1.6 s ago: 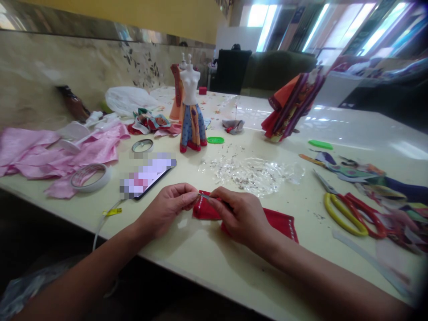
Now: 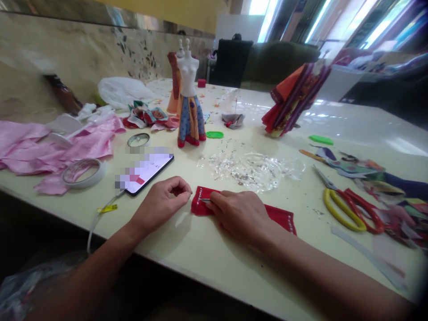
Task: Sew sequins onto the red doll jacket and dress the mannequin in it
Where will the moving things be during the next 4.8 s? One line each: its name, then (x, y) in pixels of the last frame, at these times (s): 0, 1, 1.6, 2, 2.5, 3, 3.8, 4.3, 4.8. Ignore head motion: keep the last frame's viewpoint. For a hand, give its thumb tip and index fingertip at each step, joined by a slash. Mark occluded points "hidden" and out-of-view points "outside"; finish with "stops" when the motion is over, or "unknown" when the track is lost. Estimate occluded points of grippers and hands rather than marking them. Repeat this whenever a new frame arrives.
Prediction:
left hand: (191, 193)/(191, 196) (189, 209)/(193, 214) (190, 213)/(190, 220) (191, 213)/(195, 217) (191, 213)/(195, 217) (191, 214)/(193, 218) (190, 211)/(193, 216) stops

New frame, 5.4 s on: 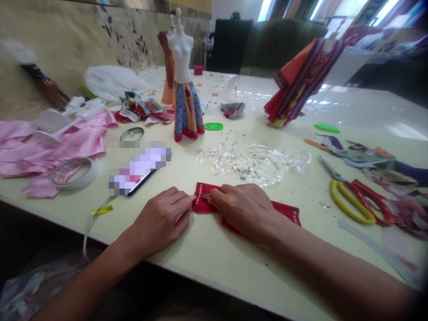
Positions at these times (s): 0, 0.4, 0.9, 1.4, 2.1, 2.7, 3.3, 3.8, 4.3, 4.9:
small metal thread snips: (208, 197) (211, 200) (213, 193) (206, 195) (200, 199) (199, 200) (200, 200) (206, 199) stops
left hand: (188, 209)/(192, 213) (185, 201)/(188, 204) (181, 193)/(184, 195) (182, 197)/(181, 191) (183, 191)/(190, 195) (183, 195)/(191, 198) (182, 189)/(190, 193) (178, 200)/(184, 205) (184, 206)/(188, 210) (191, 216)/(197, 217)
right hand: (222, 199)/(222, 204) (220, 201)/(227, 208) (218, 193)/(229, 201) (209, 198)/(220, 203) (202, 205)/(212, 204) (203, 205)/(213, 206) (211, 201)/(217, 207) (218, 202)/(219, 207) stops

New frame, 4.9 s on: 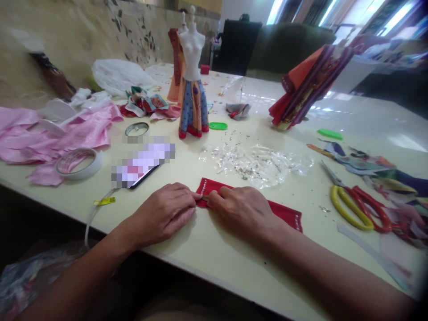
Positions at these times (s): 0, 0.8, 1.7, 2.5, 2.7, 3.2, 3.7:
small metal thread snips: (206, 199) (213, 197) (237, 177) (333, 181) (362, 176) (360, 190) (328, 200)
left hand: (193, 211)/(199, 213) (194, 212)/(200, 212) (182, 184)/(171, 200) (192, 182)/(188, 171) (218, 181)/(216, 179) (311, 206)/(300, 192) (331, 207)/(314, 198)
right hand: (220, 201)/(220, 206) (218, 201)/(226, 206) (235, 180)/(242, 181) (331, 181)/(325, 183) (360, 175)/(347, 184) (347, 206)/(330, 199) (317, 211)/(309, 209)

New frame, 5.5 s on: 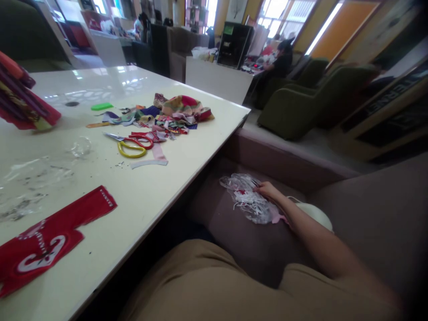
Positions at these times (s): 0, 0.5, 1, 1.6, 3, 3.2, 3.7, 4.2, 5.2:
small metal thread snips: (258, 184) hidden hidden (59, 201) (57, 210) (61, 206) (56, 204) (59, 207) (47, 223)
right hand: (252, 188)/(253, 187) (251, 179)/(252, 185) unknown

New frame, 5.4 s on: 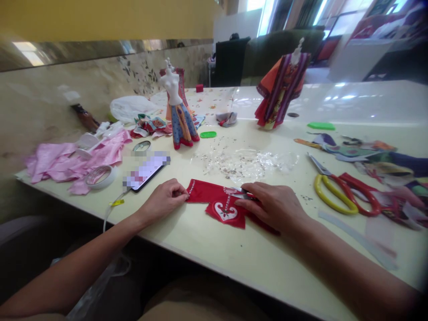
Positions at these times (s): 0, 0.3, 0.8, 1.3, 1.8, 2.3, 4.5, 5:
small metal thread snips: (241, 194) (238, 200) (205, 212) (198, 215) (198, 215) (208, 194) outside outside
right hand: (238, 199)/(245, 194) (235, 205)/(237, 196) (215, 208)/(208, 207) (208, 209)/(204, 212) (206, 210)/(202, 211) (213, 198)/(200, 193) outside/(407, 146) (386, 164)/(387, 165)

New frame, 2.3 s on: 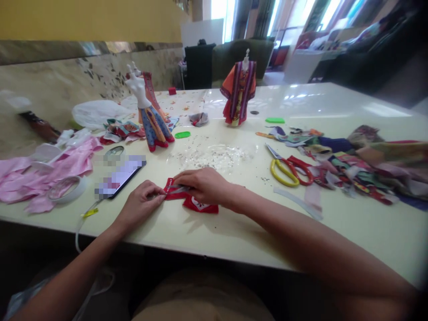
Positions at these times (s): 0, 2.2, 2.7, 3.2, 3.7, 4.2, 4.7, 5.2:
small metal thread snips: (182, 188) (341, 125) (346, 122) (351, 120) (257, 147) (244, 159) (244, 159) (218, 204)
narrow red patterned fabric strip: hidden hidden hidden (327, 133) (243, 159) (223, 168) (219, 169) (198, 210)
right hand: (187, 190)/(175, 189) (337, 125)/(320, 131) (313, 146)/(314, 147) (325, 127)/(321, 134) (247, 164)/(243, 158) (235, 178)/(235, 175) (236, 172)/(238, 170) (216, 213)/(222, 216)

